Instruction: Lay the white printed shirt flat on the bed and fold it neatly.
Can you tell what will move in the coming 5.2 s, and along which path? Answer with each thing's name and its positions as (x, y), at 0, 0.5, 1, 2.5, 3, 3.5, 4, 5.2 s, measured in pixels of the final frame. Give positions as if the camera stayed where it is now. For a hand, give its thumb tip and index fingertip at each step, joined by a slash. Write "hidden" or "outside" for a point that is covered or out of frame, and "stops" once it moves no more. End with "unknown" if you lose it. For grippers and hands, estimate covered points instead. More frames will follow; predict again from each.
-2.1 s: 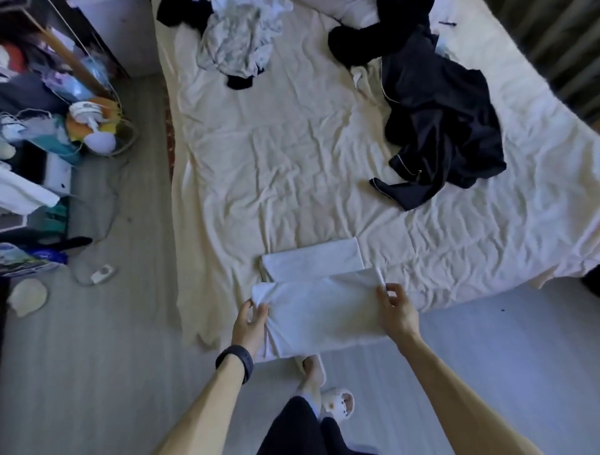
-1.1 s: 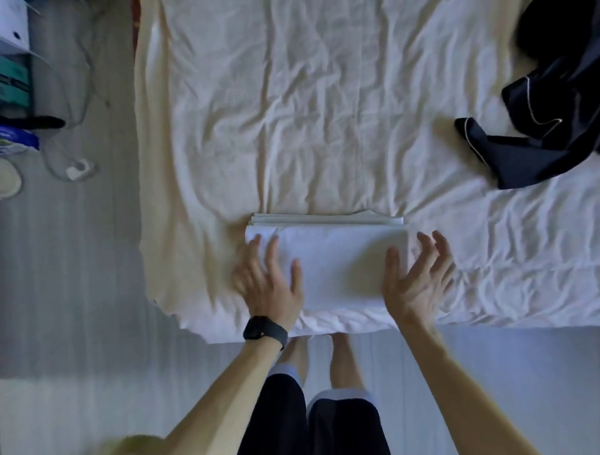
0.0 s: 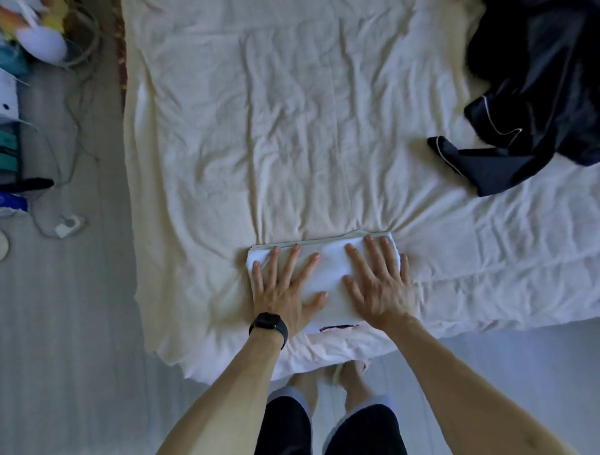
left hand: (323, 292)/(313, 253) (274, 392)/(296, 330) unknown
right hand: (348, 277)/(352, 246) outside/(491, 398) unknown

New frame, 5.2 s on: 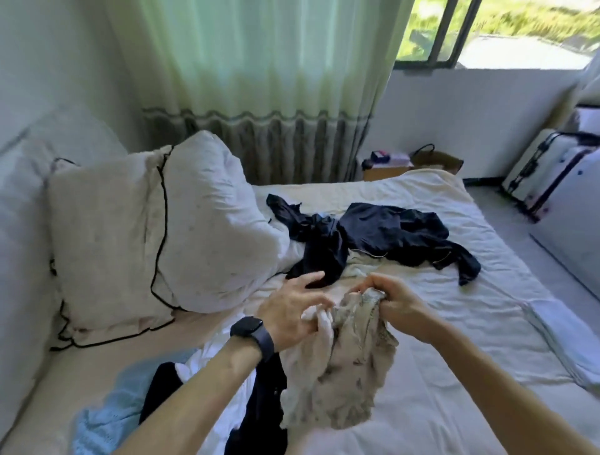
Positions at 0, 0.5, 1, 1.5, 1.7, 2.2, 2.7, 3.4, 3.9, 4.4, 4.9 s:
white printed long-sleeve shirt: (342, 361) (366, 301) (352, 269) (320, 259) (313, 287) (293, 314) (277, 331) (285, 394) (364, 453) outside (384, 453)
left hand: (323, 313)/(334, 299) (384, 198)/(381, 197) (298, 248)/(288, 267) (272, 154)/(255, 166) (252, 182)/(252, 178) (206, 181)/(194, 192) (208, 325)/(209, 307) (209, 317)/(194, 308) (249, 388)/(234, 387) outside (300, 354)/(286, 372)
right hand: (370, 305)/(357, 303) (386, 209)/(391, 203) (433, 136)/(425, 132) (437, 169)/(422, 180) (422, 199)/(420, 213) (379, 239)/(384, 220) (348, 235)/(339, 245) (382, 306)/(396, 320) (508, 387)/(510, 402) outside (451, 334)/(448, 336)

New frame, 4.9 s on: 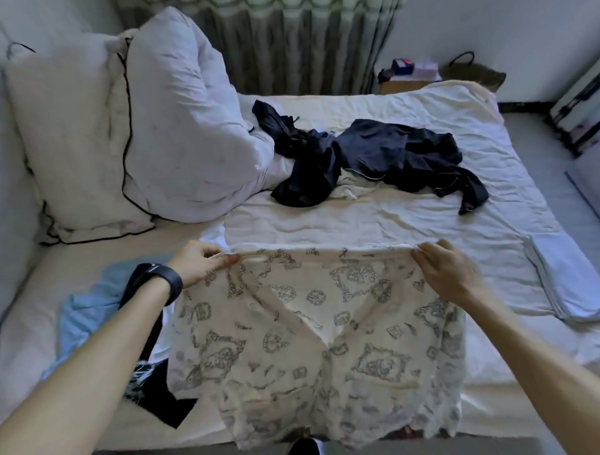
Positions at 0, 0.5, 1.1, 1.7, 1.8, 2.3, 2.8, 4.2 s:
white printed long-sleeve shirt: (323, 352) (312, 295) (317, 310) (324, 332) (323, 332) (321, 328) (317, 325) (374, 285)
left hand: (239, 253)/(225, 270) (278, 258)/(271, 243) (264, 374)/(244, 381) (248, 412)/(242, 435) (243, 421)/(240, 439) (274, 389)/(260, 371) (316, 330)/(311, 307) (435, 271)/(426, 260)
right hand: (414, 249)/(413, 252) (353, 257)/(365, 246) (383, 372)/(398, 385) (413, 409)/(415, 427) (409, 408)/(414, 423) (380, 387)/(390, 380) (346, 320)/(348, 305) (494, 283)/(510, 279)

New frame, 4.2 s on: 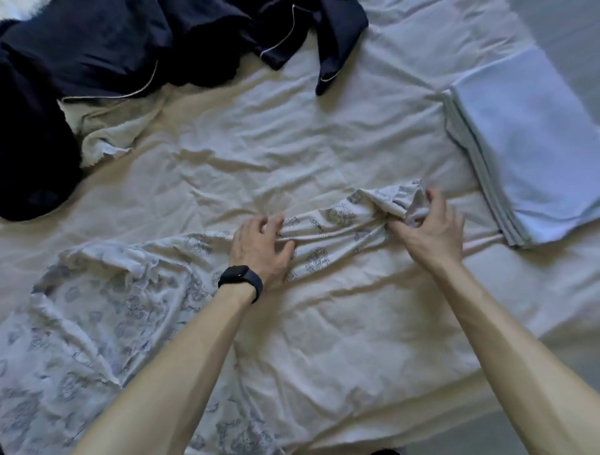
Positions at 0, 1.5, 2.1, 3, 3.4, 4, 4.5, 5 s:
white printed long-sleeve shirt: (117, 385) (252, 323) (137, 374) (118, 435) (89, 404) (91, 402) (79, 405) (92, 405)
left hand: (290, 240)/(278, 220) (399, 166)/(389, 168) (276, 239)/(265, 225) (131, 332)/(114, 302) (41, 286)/(36, 279) (41, 292)/(40, 287) (49, 283)/(36, 287) (61, 290)/(63, 293)
right hand: (393, 222)/(425, 198) (420, 223)/(420, 236) (345, 255)/(347, 256) (167, 300)/(178, 262) (105, 256)/(123, 246) (112, 267)/(129, 248) (103, 264)/(129, 256) (110, 266)/(134, 265)

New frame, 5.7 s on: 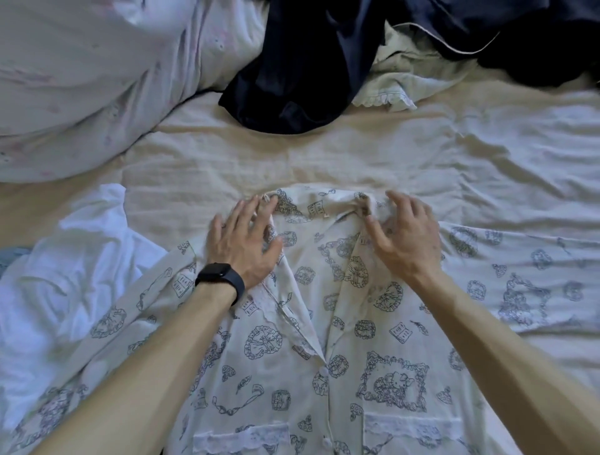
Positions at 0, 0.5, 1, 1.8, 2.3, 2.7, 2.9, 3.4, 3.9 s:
white printed long-sleeve shirt: (325, 380) (329, 377) (331, 384) (336, 390) (286, 441) outside outside outside outside
left hand: (279, 235)/(270, 194) (268, 185)/(261, 189) (279, 219)/(261, 192) outside/(175, 406) (12, 450)/outside outside outside outside outside
right hand: (367, 213)/(389, 190) (376, 200)/(382, 197) (372, 207)/(386, 192) (289, 452)/(295, 382) (140, 422)/(180, 369) (138, 406)/(187, 365) (143, 403)/(189, 363) (73, 391)/(94, 363) (43, 382)/(55, 367)

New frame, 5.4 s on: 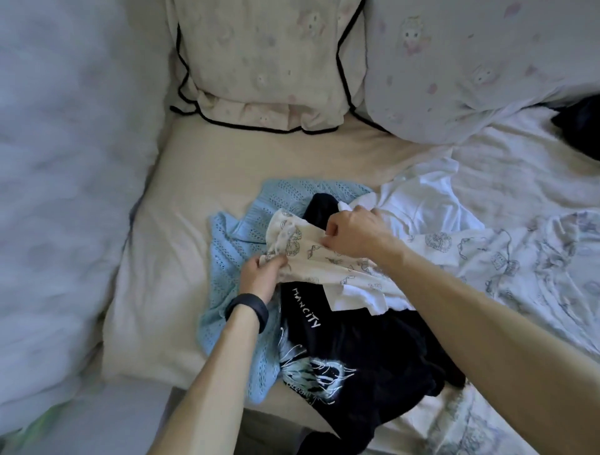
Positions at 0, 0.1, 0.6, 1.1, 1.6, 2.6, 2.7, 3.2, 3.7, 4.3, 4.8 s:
white printed long-sleeve shirt: (553, 300) (547, 299) (580, 313) outside outside outside outside outside outside (579, 365) (599, 379)
left hand: (285, 256)/(280, 264) (278, 255)/(270, 257) (288, 258)/(285, 263) (507, 282)/(521, 259) (584, 356)/(584, 326) (530, 328)/(501, 308) (533, 314)/(501, 309) (513, 311)/(477, 303) (538, 306)/(528, 281) (579, 321)/(568, 283) (560, 327)/(546, 292)
right hand: (323, 235)/(332, 236) (317, 220)/(321, 226) (293, 220)/(308, 233) (564, 244)/(470, 243) outside (578, 268)/(567, 258) (539, 252)/(542, 247) (517, 227)/(526, 244) (594, 276)/(592, 269) outside outside

